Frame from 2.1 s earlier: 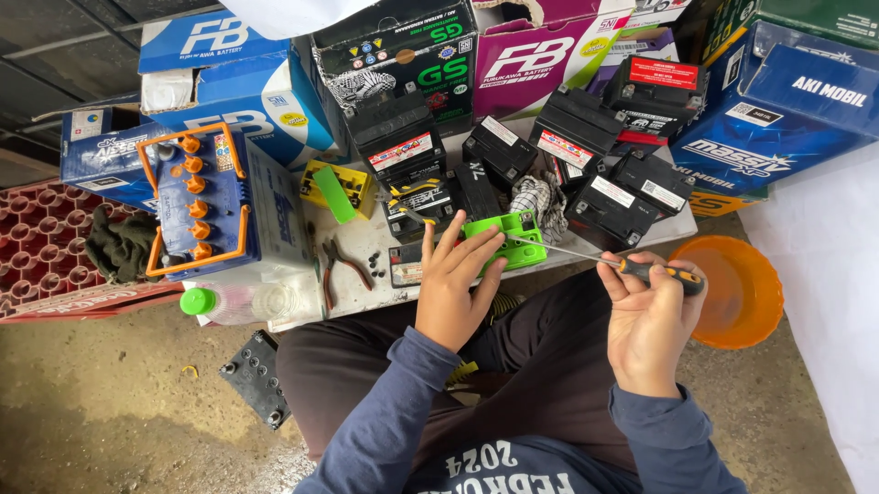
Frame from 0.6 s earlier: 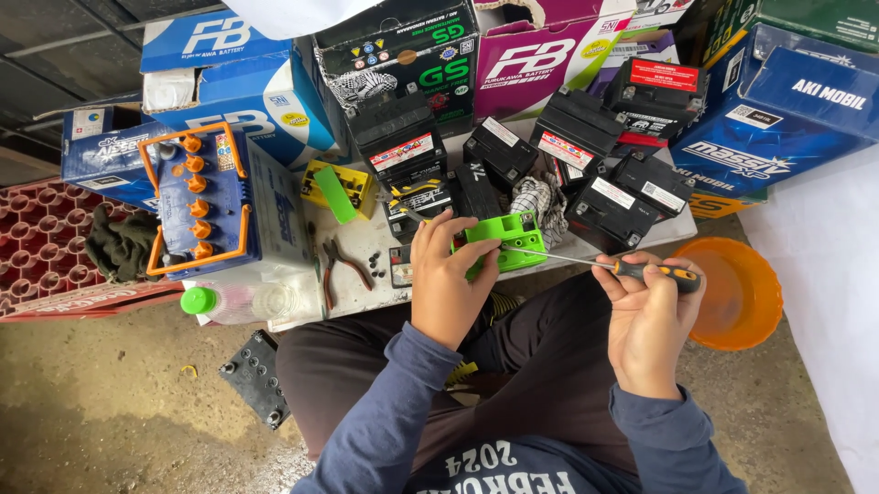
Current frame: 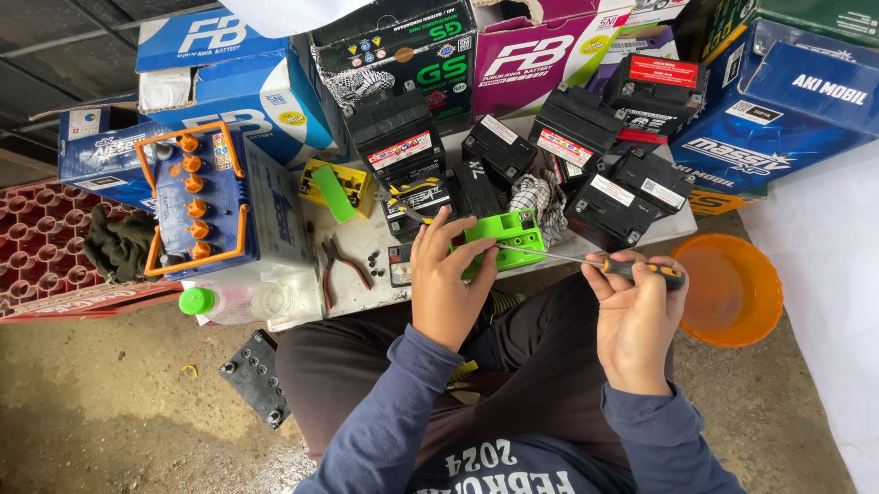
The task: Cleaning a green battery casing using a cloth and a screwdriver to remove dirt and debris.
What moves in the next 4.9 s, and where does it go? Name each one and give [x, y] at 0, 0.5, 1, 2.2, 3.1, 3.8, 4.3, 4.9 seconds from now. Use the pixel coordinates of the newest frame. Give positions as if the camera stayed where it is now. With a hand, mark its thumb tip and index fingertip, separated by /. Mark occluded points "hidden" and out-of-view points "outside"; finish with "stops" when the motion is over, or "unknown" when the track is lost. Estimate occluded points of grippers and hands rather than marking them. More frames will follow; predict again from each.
black and orange screwdriver: [602, 263] [619, 267] [608, 263] [598, 279] [440, 303] [331, 277] [335, 268] [338, 264]
black and white checked cloth: [541, 203] [541, 203] [541, 203] [541, 203] [541, 203] [541, 203] [531, 196] [571, 219]
left hand: [493, 249]/[495, 240] [491, 258]/[490, 249] [496, 251]/[497, 241] [378, 291]/[367, 263] [438, 323]/[439, 290] [338, 292]/[326, 283] [344, 279]/[328, 271] [472, 302]/[402, 229]
right hand: [642, 263]/[659, 263] [651, 273]/[683, 257] [650, 264]/[665, 263] [629, 287]/[656, 270] [442, 339]/[472, 331] [537, 293]/[546, 281] [532, 255]/[540, 208] [568, 252]/[595, 225]

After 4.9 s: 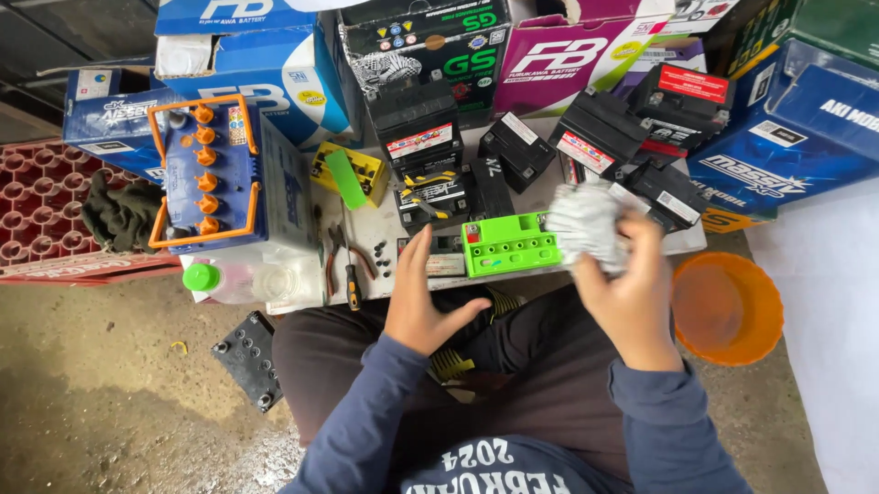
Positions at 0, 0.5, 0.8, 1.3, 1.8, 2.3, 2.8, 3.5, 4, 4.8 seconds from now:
green battery: [512, 244] [508, 245] [508, 239] [506, 242] [506, 242] [506, 242] [506, 242] [534, 233] [870, 361] outside
black and white checked cloth: [591, 226] [541, 238] [550, 223] [574, 220] [567, 214] [569, 224] stops
old white toothbrush: hidden hidden hidden hidden hidden [345, 285] [591, 256] [613, 257] hidden hidden
left hand: [488, 304]/[424, 226] [512, 283]/[477, 218] [511, 277]/[475, 215] [389, 289]/[379, 257] [332, 282]/[315, 261] [361, 337]/[318, 304] [479, 315]/[421, 254] [526, 271]/[498, 199] [792, 382]/outside [855, 438]/outside
right hand: [587, 259]/[617, 233] [542, 261]/[537, 237] [558, 245]/[560, 221] [549, 251]/[583, 226] [558, 256]/[559, 228] [555, 303]/[573, 273] [558, 308]/[555, 279] [548, 287]/[584, 248] [728, 367]/[738, 310] [786, 427]/[751, 395]

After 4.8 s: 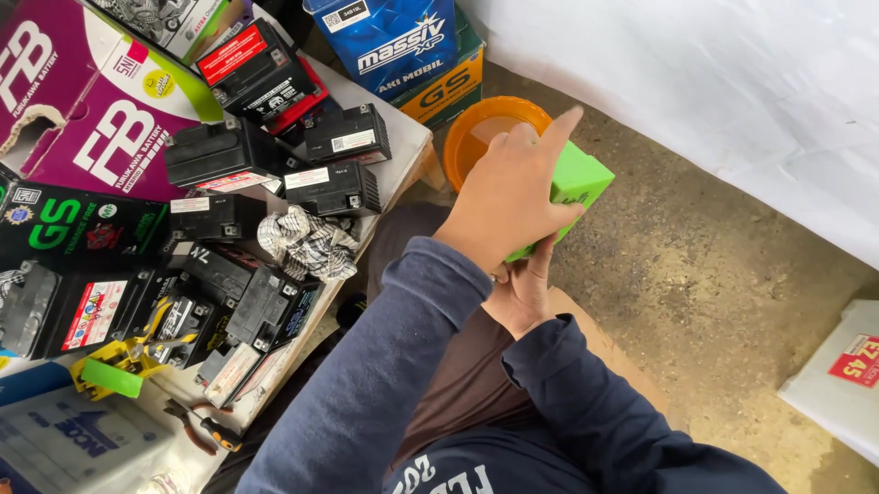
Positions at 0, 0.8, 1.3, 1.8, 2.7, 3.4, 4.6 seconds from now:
green battery: [566, 192] [568, 192] [536, 207] [505, 219] [499, 202] [545, 210] [551, 234]
old white toothbrush: hidden hidden hidden [568, 242] [588, 207] [587, 259] [601, 307]
left hand: [574, 214]/[574, 112] [577, 217]/[564, 125] [538, 189]/[489, 124] [462, 184]/[462, 154] [453, 164]/[443, 129] [526, 179]/[495, 137] [563, 228]/[525, 181]
right hand: [555, 237]/[515, 241] [546, 236]/[508, 243] [602, 241]/[544, 238] [585, 301]/[581, 271] [600, 259]/[598, 230] [592, 295]/[591, 277] [604, 322]/[601, 312]

